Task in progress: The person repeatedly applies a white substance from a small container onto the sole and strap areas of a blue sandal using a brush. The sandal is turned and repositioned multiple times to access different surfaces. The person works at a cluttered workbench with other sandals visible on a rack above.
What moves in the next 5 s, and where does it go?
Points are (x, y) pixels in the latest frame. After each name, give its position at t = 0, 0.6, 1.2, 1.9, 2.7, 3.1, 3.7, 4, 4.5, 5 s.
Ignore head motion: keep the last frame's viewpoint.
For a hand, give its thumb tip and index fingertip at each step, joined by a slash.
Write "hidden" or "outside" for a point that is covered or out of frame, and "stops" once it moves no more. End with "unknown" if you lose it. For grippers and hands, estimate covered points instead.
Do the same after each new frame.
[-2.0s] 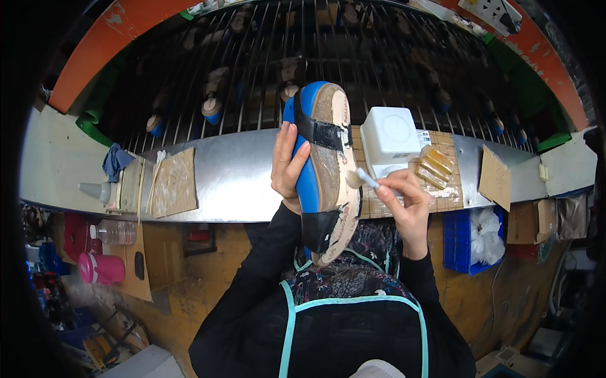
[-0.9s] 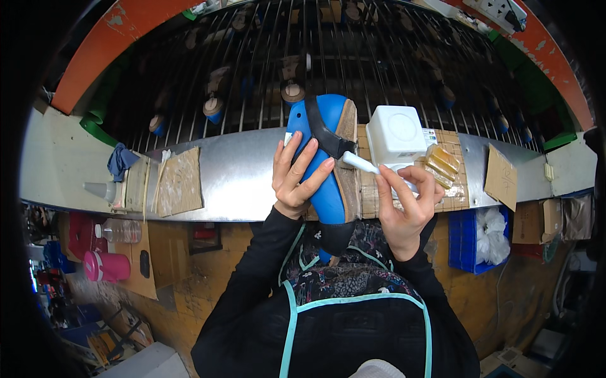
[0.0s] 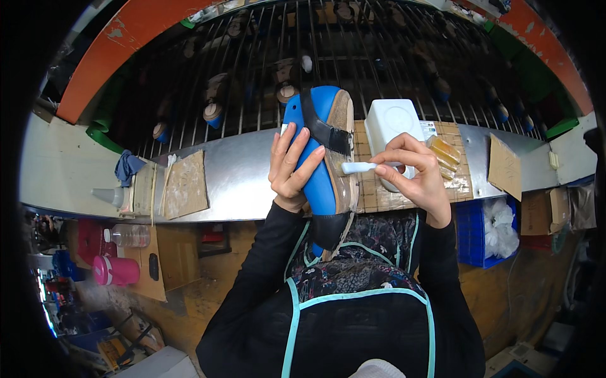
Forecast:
blue sandal with black straps: (327, 170) (318, 159) (317, 155) (319, 151) (326, 142) (323, 145) (315, 143) (321, 141) (346, 143) (354, 145)
small white-handled glue brush: (364, 167) (362, 188) (367, 195) (368, 178) (375, 186) (371, 190) (365, 174) (369, 178) (379, 161) (372, 148)
left hand: (326, 160)/(326, 149) (314, 144)/(307, 131) (315, 139)/(300, 121) (319, 135)/(306, 117) (322, 128)/(309, 103) (315, 134)/(304, 108) (304, 135)/(298, 108) (310, 134)/(303, 107) (337, 136)/(330, 115) (348, 176)/(342, 152)
right hand: (375, 170)/(376, 161) (371, 192)/(371, 180) (375, 201)/(374, 191) (375, 186)/(376, 175) (378, 189)/(381, 176) (377, 199)/(376, 188) (376, 184)/(378, 172) (375, 185)/(376, 173) (382, 169)/(383, 155) (376, 153)/(375, 140)

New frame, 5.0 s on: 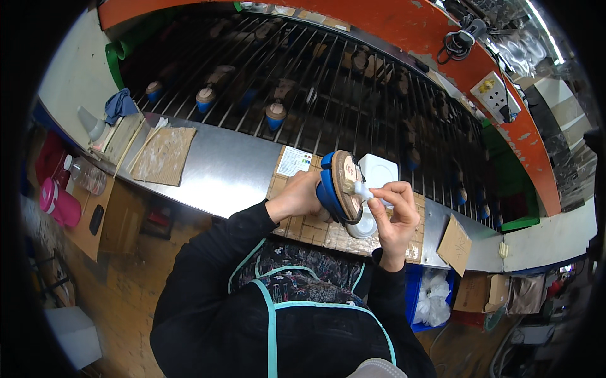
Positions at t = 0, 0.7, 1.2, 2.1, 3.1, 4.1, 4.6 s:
blue sandal with black straps: (339, 186) (343, 211) (341, 220) (339, 226) (284, 196) (307, 201) (332, 205)
small white-handled glue brush: (365, 194) (368, 204) (370, 209) (366, 216) (375, 228) (371, 232) (359, 207)
left hand: (324, 211)/(327, 188) (325, 259)/(344, 234) (326, 267)/(341, 242) (320, 271)/(337, 245) (243, 158)/(309, 166) (295, 173)/(312, 184) (329, 195)/(331, 195)
right hand: (367, 199)/(371, 188) (370, 210)/(373, 200) (373, 214)/(375, 205) (369, 220)/(371, 209) (380, 234)/(382, 232) (377, 234)/(374, 234) (363, 218)/(370, 209)

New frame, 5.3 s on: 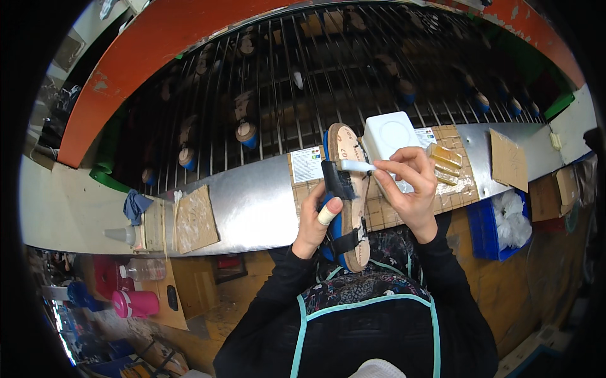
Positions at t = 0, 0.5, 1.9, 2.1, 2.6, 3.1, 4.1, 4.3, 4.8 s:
blue sandal with black straps: (345, 197) (347, 196) (337, 192) (336, 189) (334, 186) (334, 187) (329, 199) (330, 197) (325, 196)
small white-handled glue brush: (362, 167) (370, 183) (362, 192) (363, 197) (366, 209) (365, 207) (378, 224) (380, 226) (366, 211)
left hand: (339, 200)/(341, 180) (331, 179)/(349, 176) (318, 175)/(336, 176) (317, 171)/(333, 170) (316, 167)/(331, 165) (315, 168)/(331, 165) (308, 182)/(325, 175) (314, 182)/(322, 173) (316, 186)/(315, 173)
right hand: (378, 174)/(378, 164) (384, 185)/(384, 174) (373, 198)/(373, 187) (374, 203)/(374, 192) (378, 212)/(377, 201) (377, 211)/(376, 200) (386, 226)/(382, 218) (389, 230)/(387, 222) (377, 219)/(378, 209)

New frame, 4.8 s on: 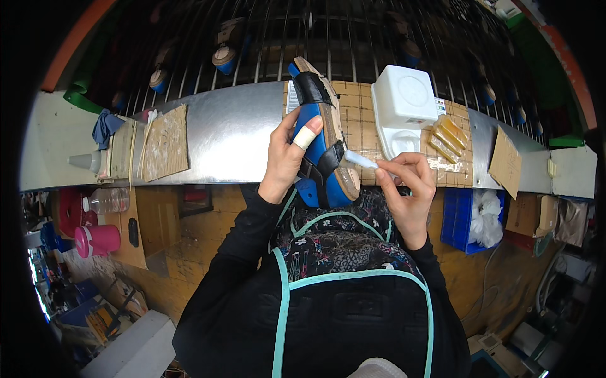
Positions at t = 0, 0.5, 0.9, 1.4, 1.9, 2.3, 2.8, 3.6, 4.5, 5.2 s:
blue sandal with black straps: (322, 134) (325, 137) (333, 145) (329, 187) (338, 199) (317, 117) (320, 120) (306, 101) (287, 32) (287, 32)
small white-handled glue brush: (365, 162) (368, 171) (367, 170) (343, 179) (361, 184) (345, 178) (385, 68) (358, 112) (429, 41) (421, 44)
left hand: (317, 119)/(314, 107) (313, 105)/(327, 109) (322, 104)/(344, 111) (327, 159)/(358, 179) (339, 167)/(371, 198) (276, 93)/(321, 92) (285, 120)/(320, 90) (276, 81)/(314, 83) (292, 69)/(316, 67) (325, 61)/(350, 61)
right hand: (376, 173)/(380, 162) (376, 176)/(377, 165) (376, 173)/(375, 160) (355, 177)/(351, 163) (378, 173)/(372, 163) (356, 182)/(357, 171) (393, 91)/(399, 79) (380, 122)/(382, 112) (427, 49)/(424, 59) (383, 46)/(398, 43)

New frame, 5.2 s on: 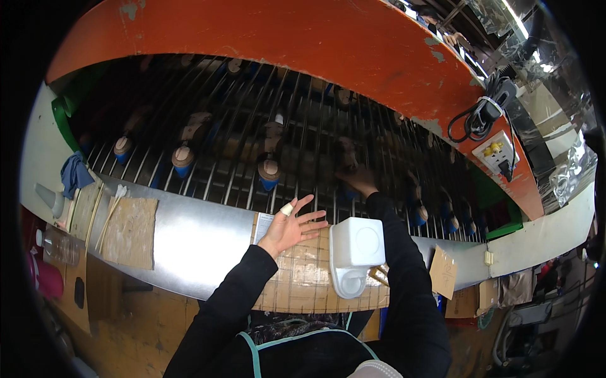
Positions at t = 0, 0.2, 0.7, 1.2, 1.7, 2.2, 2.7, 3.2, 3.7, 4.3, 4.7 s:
blue sandal with black straps: (349, 170) (351, 177) (319, 242) (266, 296) (262, 308) (269, 296) (330, 302) (322, 302) (320, 298) (323, 298) (325, 300)
small white-handled glue brush: (378, 190) (376, 195) (368, 211) (367, 287) (358, 281) (358, 286) (369, 294) (356, 273) (360, 260) (367, 259) (368, 262)
left hand: (293, 197)/(313, 197) (295, 196)/(315, 196) (295, 250)/(323, 235) (281, 328)/(244, 242) (282, 295)/(248, 273) (254, 279)/(235, 248) (327, 288)/(321, 283) (318, 291)/(319, 295) (314, 287)/(316, 289) (315, 282)/(320, 286) (317, 282)/(323, 287)
right hand: (340, 173)/(354, 169) (347, 167)/(356, 164) (343, 255)/(360, 234) (372, 293)/(376, 292) (363, 286)/(368, 287) (365, 287)/(362, 293) (371, 303)/(383, 297) (358, 285)/(365, 278) (364, 270)/(372, 263) (371, 269)/(378, 263) (372, 273)/(380, 265)

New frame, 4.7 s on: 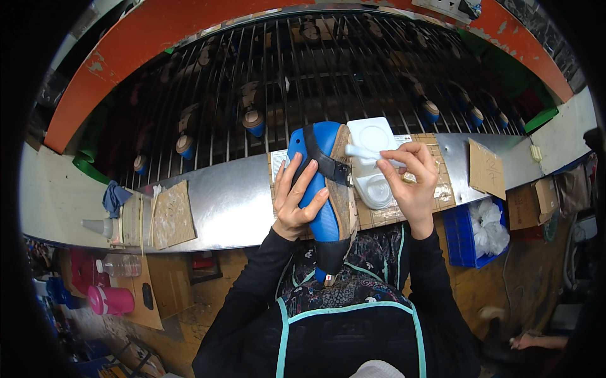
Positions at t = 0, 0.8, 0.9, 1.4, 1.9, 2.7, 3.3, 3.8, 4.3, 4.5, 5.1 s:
blue sandal with black straps: (329, 199) (330, 199) (330, 200) (329, 199) (313, 192) (313, 195) (314, 193) (314, 193) (313, 194) (312, 191) (311, 186)
small white-handled glue brush: (368, 153) (363, 171) (363, 173) (365, 162) (358, 205) (343, 180) (344, 176) (352, 178) (353, 197) (353, 204) (353, 191)
left hand: (327, 190)/(326, 189) (329, 189)/(329, 186) (329, 189)/(328, 185) (332, 191)/(322, 180) (317, 181)/(302, 179) (314, 188)/(311, 187) (314, 184)/(310, 184) unknown
right hand: (378, 163)/(384, 153) (377, 179)/(382, 166) (378, 179)/(382, 168) (377, 167)/(382, 157) (366, 211)/(366, 203) (359, 194)/(364, 181) (361, 185)/(365, 174) (369, 183)/(371, 170) (364, 200)/(366, 189) (362, 208)/(361, 199) (361, 201)/(363, 192)

